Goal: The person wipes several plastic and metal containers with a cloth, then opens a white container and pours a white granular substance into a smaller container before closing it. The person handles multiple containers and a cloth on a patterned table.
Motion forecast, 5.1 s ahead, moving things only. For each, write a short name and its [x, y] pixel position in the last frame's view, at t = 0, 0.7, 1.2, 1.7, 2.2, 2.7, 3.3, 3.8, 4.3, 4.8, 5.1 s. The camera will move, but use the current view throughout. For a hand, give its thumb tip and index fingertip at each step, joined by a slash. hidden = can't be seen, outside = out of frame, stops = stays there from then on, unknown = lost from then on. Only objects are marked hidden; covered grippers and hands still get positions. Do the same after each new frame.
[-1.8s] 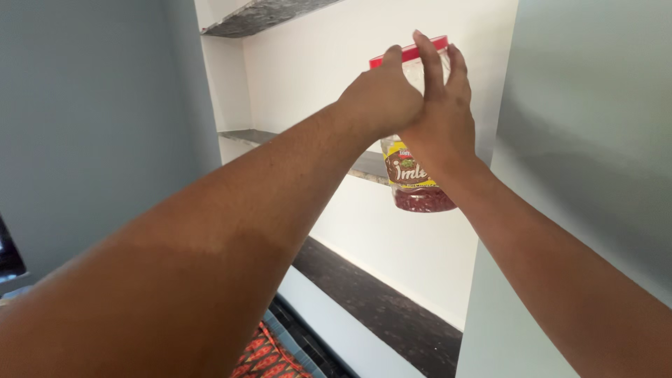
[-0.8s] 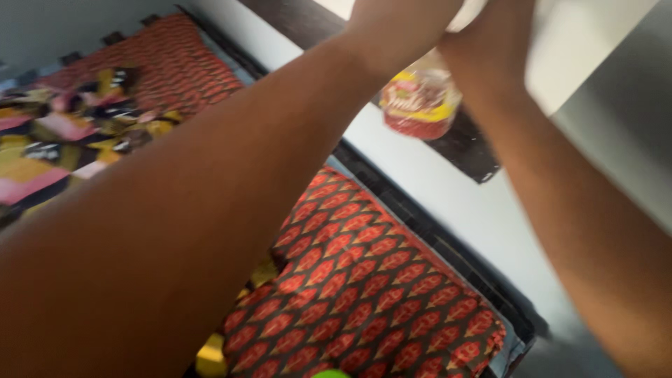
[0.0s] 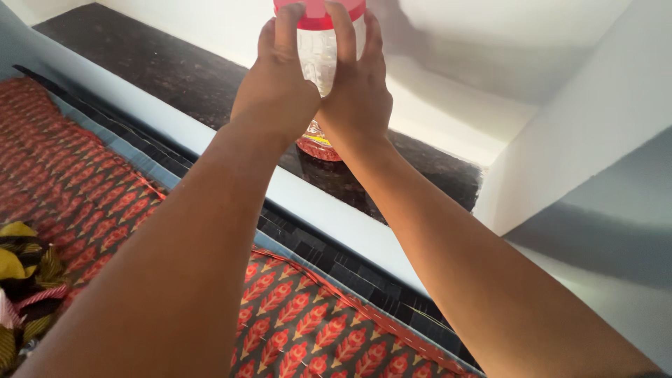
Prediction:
clear plastic jar with red lid and yellow label: [320, 76] [246, 146] stops
large steel canister: hidden hidden hidden hidden hidden hidden hidden hidden outside [345, 223] [369, 180]
left hand: [295, 95]/[298, 16] [22, 344]/[1, 276] unknown
right hand: [296, 84]/[337, 9] [166, 206]/[119, 111] unknown

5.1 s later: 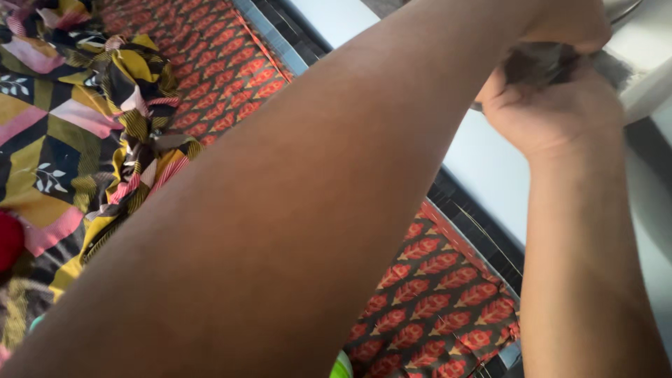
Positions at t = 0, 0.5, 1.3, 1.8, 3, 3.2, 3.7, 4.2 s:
large steel canister: [556, 42] outside [520, 82] hidden hidden hidden hidden hidden
right hand: [565, 34]/[545, 19] outside [335, 32]/[280, 40] outside outside outside outside outside

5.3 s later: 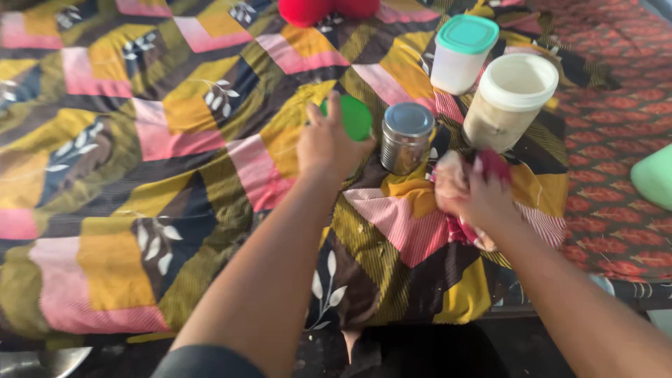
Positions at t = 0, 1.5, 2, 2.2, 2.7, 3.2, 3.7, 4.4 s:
clear plastic jar with green lid: [345, 126] hidden [337, 145] [316, 156] [334, 171] [329, 170] [342, 170] [342, 162]
pink and beige floral cloth: [470, 191] [352, 107] [343, 115] [350, 135] [349, 153] [357, 167] [360, 162] [367, 152]
left hand: [373, 144]/[331, 90] [360, 136]/[331, 112] [361, 138]/[321, 106] [336, 159]/[295, 131] [333, 173]/[304, 153] [327, 170]/[303, 155] [330, 167]/[308, 150] [335, 157]/[307, 144]
right hand: [462, 213]/[454, 187] [360, 105]/[368, 105] [360, 124]/[365, 121] [370, 131]/[372, 123] [343, 155]/[355, 140] [348, 139]/[361, 139] [361, 171]/[366, 155] [366, 148]/[377, 134]

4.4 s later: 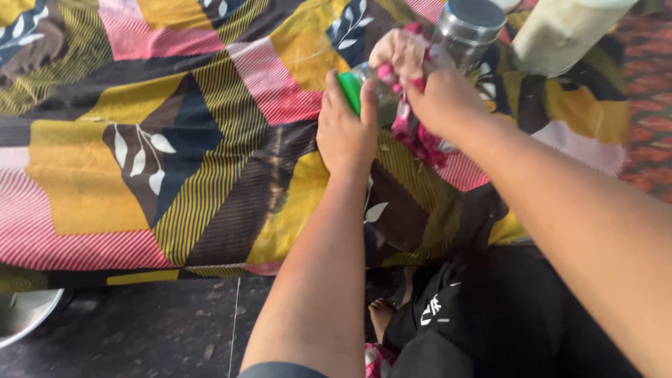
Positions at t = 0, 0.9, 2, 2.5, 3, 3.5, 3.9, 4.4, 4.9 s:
clear plastic jar with green lid: [378, 92] [372, 82] [440, 137] [398, 95] [384, 69] [396, 97] [385, 80] [398, 90] [384, 87]
pink and beige floral cloth: [407, 84] [407, 67] outside outside [402, 59] [400, 38] [394, 77] [380, 38] [371, 84]
left hand: [368, 85]/[329, 69] [364, 81]/[328, 62] outside outside [421, 69]/[420, 27] [408, 51]/[411, 13] [393, 112]/[392, 76] [398, 29]/outside [383, 101]/[377, 69]
right hand: [405, 80]/[418, 65] [398, 84]/[421, 53] [484, 44]/outside [388, 101]/[413, 48] [423, 42]/[421, 49] [416, 66]/[416, 52] [409, 66]/[410, 68] [422, 62]/[421, 55] [416, 65]/[417, 61]

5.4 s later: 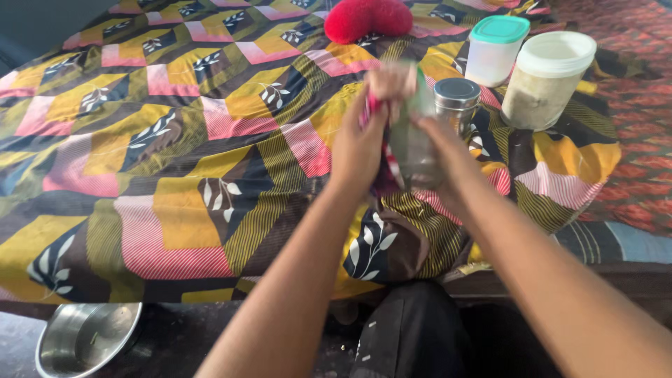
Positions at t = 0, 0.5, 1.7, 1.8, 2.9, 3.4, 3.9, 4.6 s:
clear plastic jar with green lid: [410, 131] hidden hidden hidden outside [413, 127] [403, 153] [411, 153]
pink and beige floral cloth: [381, 110] hidden hidden hidden outside [396, 137] [385, 163] [360, 149]

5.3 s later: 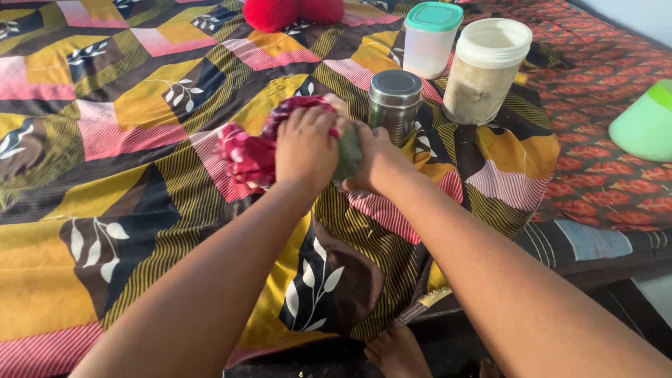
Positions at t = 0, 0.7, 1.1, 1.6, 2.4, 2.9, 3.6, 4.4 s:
clear plastic jar with green lid: [336, 149] [327, 138] [327, 148] [323, 141] [323, 145] [323, 145] [322, 150] [324, 150]
pink and beige floral cloth: [275, 142] [252, 152] [273, 145] [258, 136] [258, 142] [255, 145] [257, 131] [426, 124]
left hand: [332, 136]/[332, 116] [288, 134]/[281, 116] [319, 137]/[323, 118] [302, 130]/[305, 112] [304, 128]/[309, 106] [300, 139]/[304, 119] [316, 114]/[317, 100] [386, 107]/[377, 75]
right hand: [345, 191]/[359, 121] [342, 186]/[355, 116] [341, 188]/[353, 120] [338, 185]/[350, 115] [337, 185]/[348, 114] [339, 188]/[348, 119] [338, 193]/[344, 121] [441, 97]/[456, 63]

